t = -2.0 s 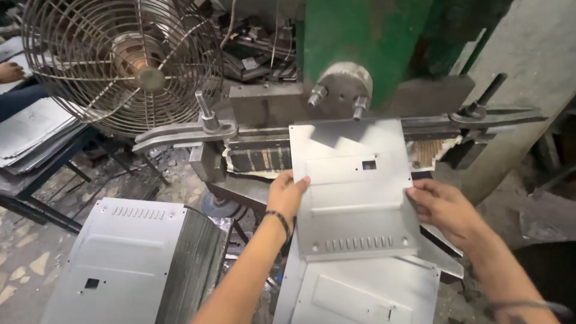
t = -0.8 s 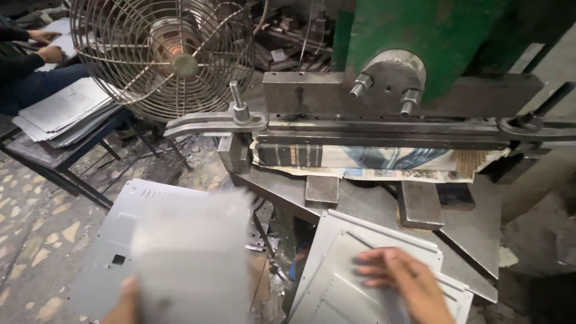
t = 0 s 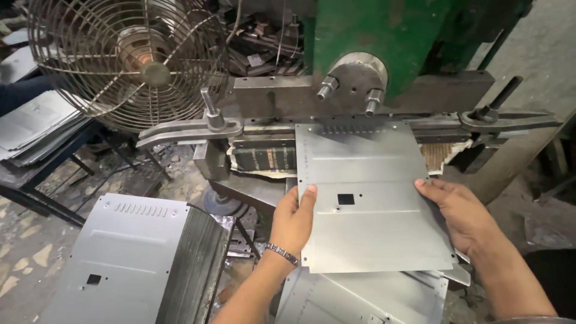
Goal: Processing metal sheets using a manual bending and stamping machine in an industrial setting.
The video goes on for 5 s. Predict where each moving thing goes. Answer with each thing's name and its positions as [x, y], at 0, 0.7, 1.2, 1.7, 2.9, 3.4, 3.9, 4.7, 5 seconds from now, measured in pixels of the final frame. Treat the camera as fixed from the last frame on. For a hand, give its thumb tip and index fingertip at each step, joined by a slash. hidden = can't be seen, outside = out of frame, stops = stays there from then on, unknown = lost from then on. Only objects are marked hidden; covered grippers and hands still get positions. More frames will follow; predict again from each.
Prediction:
vented grey metal sheet: [367, 193] [358, 209] [295, 241] [364, 186] [362, 210] [383, 299] stops
vented grey metal sheet: [123, 265] [123, 265] [123, 265] [123, 265] [123, 265] [119, 263] [186, 244] [367, 191] [366, 192]
left hand: [313, 187]/[321, 191] [299, 177]/[303, 192] [371, 208]/[357, 194] [313, 174]/[310, 175] [300, 202]/[299, 191] [47, 257]/[46, 262] unknown
right hand: [419, 183]/[411, 187] [433, 194]/[414, 194] [357, 254]/[350, 241] [423, 195]/[408, 190] [423, 218]/[415, 217] [516, 226]/[496, 229] [399, 225]/[378, 231] [416, 172]/[412, 173] [415, 173]/[412, 175]

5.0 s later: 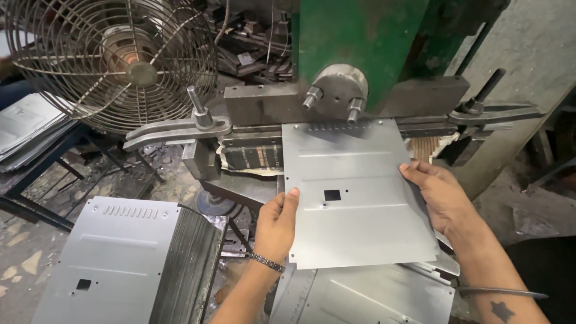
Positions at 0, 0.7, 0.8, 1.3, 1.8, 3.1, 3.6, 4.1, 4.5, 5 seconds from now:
vented grey metal sheet: [355, 189] [333, 264] [304, 248] [331, 218] [359, 189] [364, 287] stops
vented grey metal sheet: [112, 267] [112, 267] [112, 267] [112, 267] [112, 267] [112, 267] hidden hidden hidden [133, 267]
left hand: [294, 193]/[301, 211] [333, 172]/[321, 196] [367, 199]/[343, 206] [321, 193]/[299, 150] [305, 173]/[302, 170] [81, 211]/[66, 214] unknown
right hand: [403, 168]/[400, 170] [425, 184]/[383, 204] [388, 214]/[365, 222] [391, 218]/[378, 208] [420, 187]/[414, 184] [510, 221]/[498, 222] [445, 214]/[434, 215] [422, 225]/[408, 226] [398, 221]/[383, 225] [326, 233]/[312, 234]

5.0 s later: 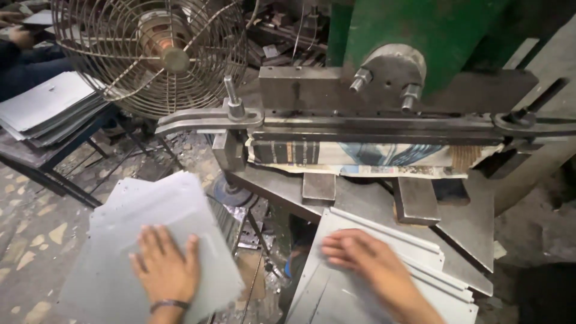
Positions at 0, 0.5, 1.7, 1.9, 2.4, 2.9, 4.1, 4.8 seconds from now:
vented grey metal sheet: [167, 257] [252, 256] [385, 192] [386, 193] [388, 194] [401, 196] [376, 257] [410, 196]
vented grey metal sheet: [104, 261] [104, 261] [154, 239] [158, 227] [161, 231] stops
left hand: [193, 238]/[156, 225] [240, 242]/[224, 216] [205, 205]/[171, 190] [211, 204]/[182, 181] [267, 187]/[262, 177] [329, 180]/[337, 174] [356, 170]/[327, 197] [337, 175]/[333, 173]
right hand: [349, 237]/[333, 236] [293, 252]/[287, 249] [440, 181]/[421, 185] [441, 182]/[421, 187] [442, 182]/[423, 186] [444, 183]/[425, 187] [497, 200]/[424, 203] [453, 204]/[434, 205]

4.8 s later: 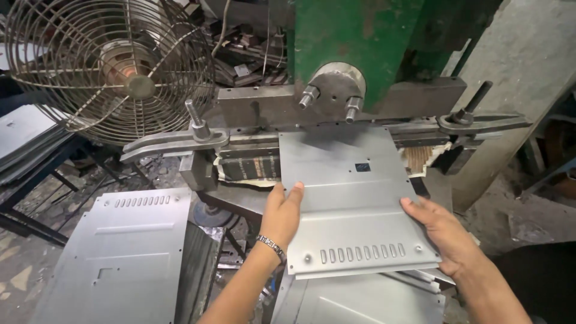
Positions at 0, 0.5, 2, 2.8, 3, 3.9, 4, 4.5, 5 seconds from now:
vented grey metal sheet: [351, 196] [357, 197] [366, 287] stops
vented grey metal sheet: [129, 259] [129, 259] [129, 259] [274, 250] [327, 219] [353, 202] [353, 201] [365, 244] [321, 226]
left hand: [301, 184]/[298, 183] [300, 184]/[303, 182] [105, 189]/[104, 188] [219, 251]/[198, 234] [266, 207]/[275, 202] [293, 184]/[303, 182] [293, 186]/[298, 184] [291, 175]/[295, 204] [336, 194]/[318, 153]
right hand: [406, 199]/[392, 202] [406, 201]/[392, 205] [527, 235]/[501, 242] [329, 249]/[318, 248] [380, 211]/[371, 215] [401, 196]/[391, 198] [403, 200]/[395, 197] [440, 204]/[402, 209] [376, 251]/[360, 241]

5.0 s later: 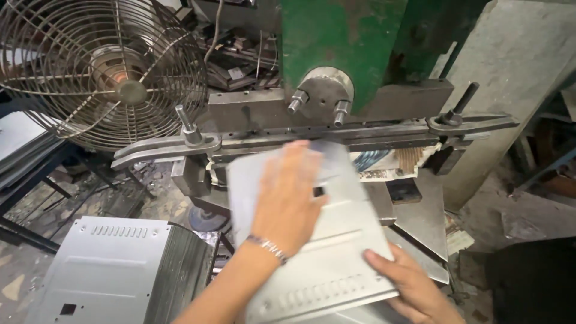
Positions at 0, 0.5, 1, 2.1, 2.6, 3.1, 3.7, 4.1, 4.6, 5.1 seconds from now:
vented grey metal sheet: [311, 229] [343, 199] [346, 201] [347, 302] stops
vented grey metal sheet: [103, 287] [103, 287] [103, 287] [103, 287] [118, 299] [128, 306] [346, 201] [345, 203] [347, 204] [344, 197]
left hand: [327, 197]/[309, 157] [291, 184]/[299, 185] [290, 187]/[293, 186] unknown
right hand: [368, 253]/[353, 244] [418, 202]/[397, 207] [396, 187]/[392, 189] [465, 193]/[448, 203] [430, 199]/[416, 208] [374, 221]/[359, 229] [390, 178]/[382, 184] [390, 179]/[383, 184] [391, 179]/[387, 183] [394, 182]/[381, 185]

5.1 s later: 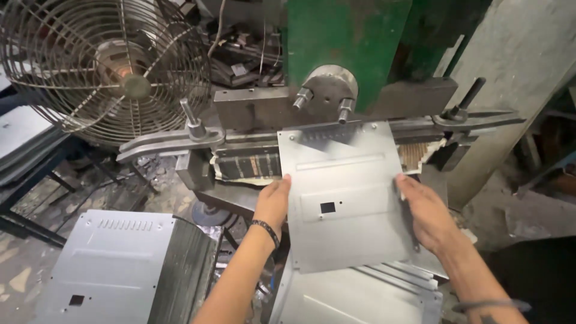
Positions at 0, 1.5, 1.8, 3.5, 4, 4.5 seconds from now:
vented grey metal sheet: [347, 196] [347, 203] [347, 202] [347, 293] [351, 299] [358, 297]
stack of bent metal sheets: [356, 297] [356, 297] [356, 297] [347, 281] [350, 287] [355, 286]
left hand: [288, 177]/[296, 186] [289, 170]/[292, 171] [287, 171]/[292, 171] [299, 285]/[293, 265] [303, 278]/[288, 258] [307, 257]/[281, 246]
right hand: [398, 182]/[385, 185] [406, 208]/[392, 209] [404, 208]/[390, 208] unknown

